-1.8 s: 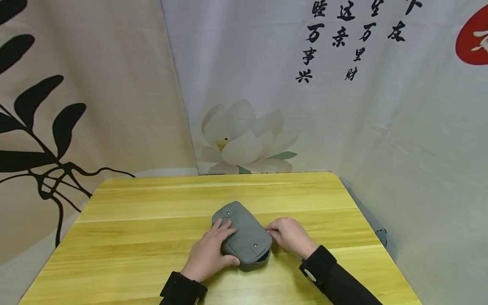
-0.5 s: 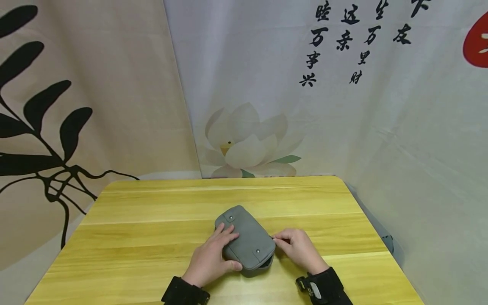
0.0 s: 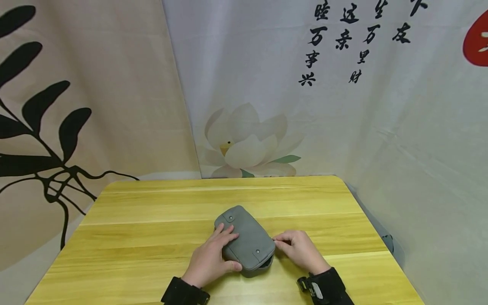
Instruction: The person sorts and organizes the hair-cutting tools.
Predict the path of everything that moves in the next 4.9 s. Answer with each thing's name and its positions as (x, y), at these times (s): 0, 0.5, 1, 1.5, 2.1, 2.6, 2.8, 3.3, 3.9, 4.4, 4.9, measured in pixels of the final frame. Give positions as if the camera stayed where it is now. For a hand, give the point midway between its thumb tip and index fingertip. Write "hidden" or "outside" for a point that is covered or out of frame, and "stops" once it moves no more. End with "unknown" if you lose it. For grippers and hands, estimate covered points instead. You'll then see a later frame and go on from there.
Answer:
right hand: (270, 243) (269, 245) (269, 247) (269, 249) (270, 254) (270, 256) (270, 258) (270, 260) (271, 254) (271, 241) (270, 242)

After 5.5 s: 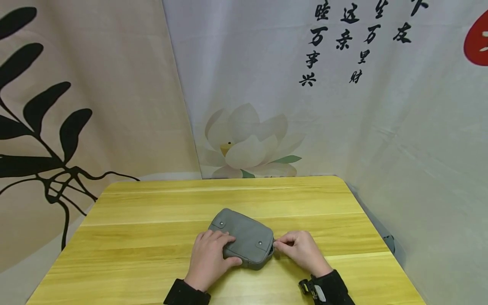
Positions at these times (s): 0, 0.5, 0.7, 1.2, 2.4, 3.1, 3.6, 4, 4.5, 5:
right hand: (270, 246) (270, 250) (270, 251) (270, 252) (269, 259) (268, 262) (263, 273) (249, 278) (244, 279) (244, 278)

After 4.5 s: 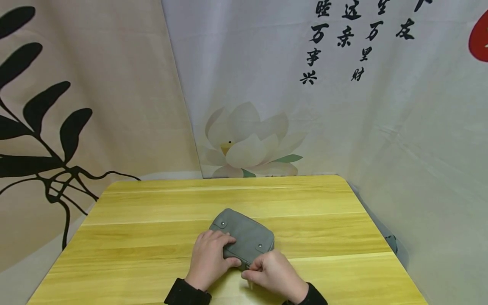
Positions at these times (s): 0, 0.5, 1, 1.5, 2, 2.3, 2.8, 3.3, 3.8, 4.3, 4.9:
left hand: (234, 251) (234, 251) (235, 251) (234, 251) (235, 251) (235, 251) (235, 251) (229, 245) (227, 239) stops
right hand: (244, 279) (244, 279) (244, 277) (248, 274) (261, 237) (262, 235) (261, 237) (261, 247) (256, 261) (255, 265) (255, 265)

